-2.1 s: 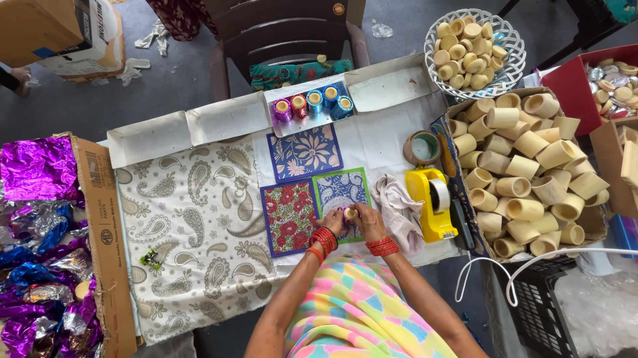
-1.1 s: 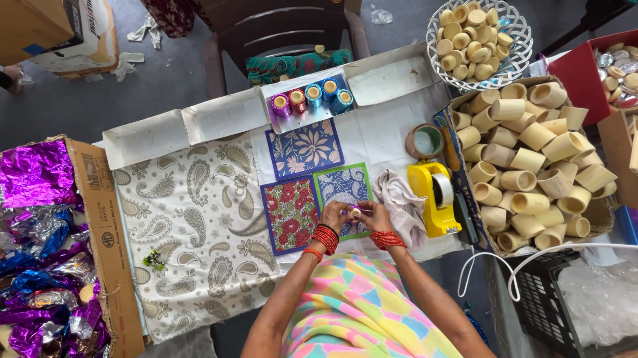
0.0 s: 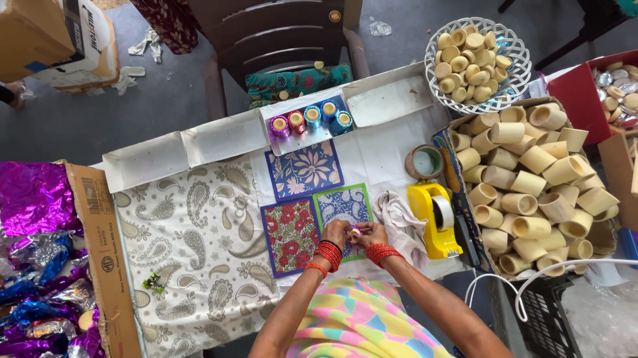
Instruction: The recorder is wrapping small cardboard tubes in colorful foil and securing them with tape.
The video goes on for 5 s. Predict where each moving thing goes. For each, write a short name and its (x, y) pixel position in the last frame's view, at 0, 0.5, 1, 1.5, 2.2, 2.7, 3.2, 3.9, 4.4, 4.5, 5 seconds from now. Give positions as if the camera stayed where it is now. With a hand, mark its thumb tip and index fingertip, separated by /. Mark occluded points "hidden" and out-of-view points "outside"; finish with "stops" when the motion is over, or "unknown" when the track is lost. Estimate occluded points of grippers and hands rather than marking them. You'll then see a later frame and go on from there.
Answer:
purple foil-wrapped tube: (355, 233) (354, 232) (357, 231) (360, 236) (359, 235) (362, 232) (360, 232) (357, 230) (339, 225) (341, 225) (344, 230)
left hand: (345, 232)/(349, 228) (347, 231)/(348, 228) (352, 238)/(353, 225) (351, 236)/(355, 231) (353, 236)/(353, 232) (356, 237)/(358, 228) (352, 232)/(352, 224) (353, 244)/(355, 216) (337, 231)/(334, 220) (336, 231)/(333, 221) (343, 238)/(341, 222)
right hand: (352, 234)/(356, 227) (352, 232)/(354, 226) (357, 232)/(356, 224) (362, 234)/(358, 226) (357, 237)/(356, 229) (357, 231)/(358, 225) (358, 242)/(356, 223) (362, 240)/(357, 219) (375, 231)/(373, 216) (369, 237)/(367, 221) (363, 242)/(361, 230)

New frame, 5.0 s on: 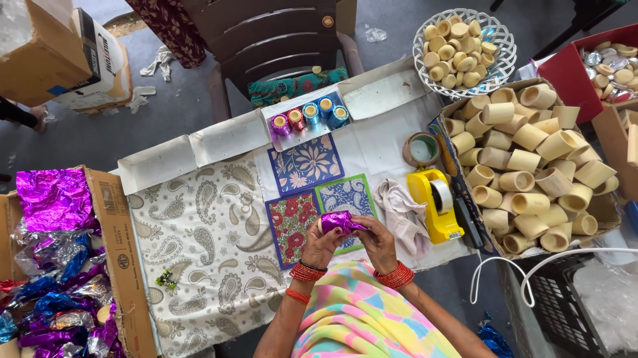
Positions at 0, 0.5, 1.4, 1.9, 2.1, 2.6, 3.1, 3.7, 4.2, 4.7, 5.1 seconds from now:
purple foil-wrapped tube: (338, 222) (341, 232) (347, 234) (348, 231) (352, 234) (354, 241) (355, 238) (347, 233) (348, 236) (363, 241) (357, 245)
left hand: (337, 229)/(335, 214) (338, 237)/(345, 221) (347, 231)/(345, 225) (357, 235)/(352, 218) (363, 243)/(356, 210) (368, 251)/(362, 225) (367, 245)/(357, 224) (357, 239)/(348, 225) (356, 239)/(349, 225) (369, 239)/(365, 231) (362, 242)/(360, 235)
right hand: (357, 232)/(354, 220) (355, 241)/(355, 234) (361, 238)/(354, 225) (364, 233)/(361, 226) (366, 231)/(361, 226) (368, 229)/(363, 226) (367, 227)/(364, 226) (374, 224)/(368, 214) (364, 239)/(358, 228) (377, 244)/(376, 230) (448, 225)/(452, 216)

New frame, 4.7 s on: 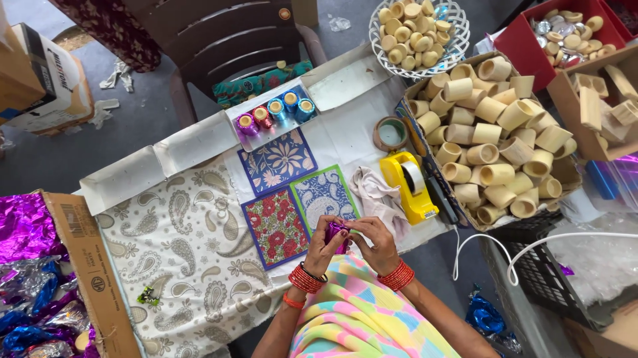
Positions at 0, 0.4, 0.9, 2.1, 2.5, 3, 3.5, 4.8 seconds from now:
purple foil-wrapped tube: (337, 235) (333, 239) (330, 240) (327, 241) (326, 241) (326, 241) (330, 241) (323, 239)
strip of clear tape: hidden hidden (426, 209) (431, 213) (433, 218) (433, 219) (432, 219) (408, 243)
left hand: (343, 232)/(340, 225) (338, 235)/(335, 229) (335, 238)/(331, 231) (332, 237)/(329, 232) (331, 238)/(328, 232) (332, 237)/(329, 232) (335, 237)/(332, 231) (328, 235)/(324, 229)
right hand: (351, 235)/(347, 222) (422, 208)/(425, 198) (430, 205)/(430, 203) (436, 214)/(434, 213) (437, 217)/(443, 214) (433, 221)/(439, 216) (433, 218)/(440, 214) (415, 236)/(417, 232)

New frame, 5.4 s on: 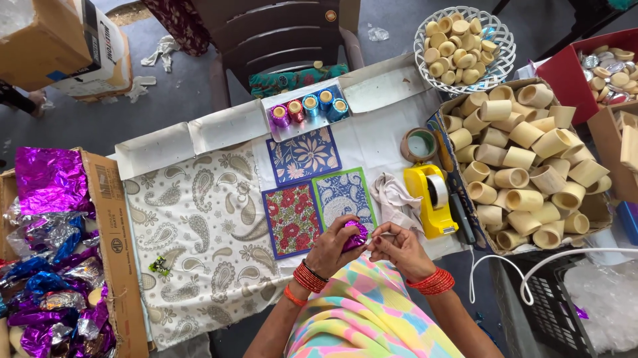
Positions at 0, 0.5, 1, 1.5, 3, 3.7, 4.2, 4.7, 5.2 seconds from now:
purple foil-wrapped tube: (354, 235) (358, 240) (361, 244) (363, 247) (363, 238) (349, 226) (355, 233) (358, 234) (352, 229)
left hand: (364, 249)/(356, 229) (368, 255)/(364, 236) (368, 257)/(365, 243) (369, 266)/(369, 243) (375, 258)/(367, 232) (342, 221)/(345, 213) (348, 228)/(354, 220) (346, 224)/(355, 220) (333, 209)/(361, 209)
right hand: (380, 239)/(375, 236) (379, 240)/(374, 237) (376, 246)/(375, 236) (374, 248)/(366, 239) (380, 245)/(368, 228) (391, 247)/(385, 241) (368, 233)/(365, 220) (370, 245)/(360, 230) (356, 256)/(360, 227)

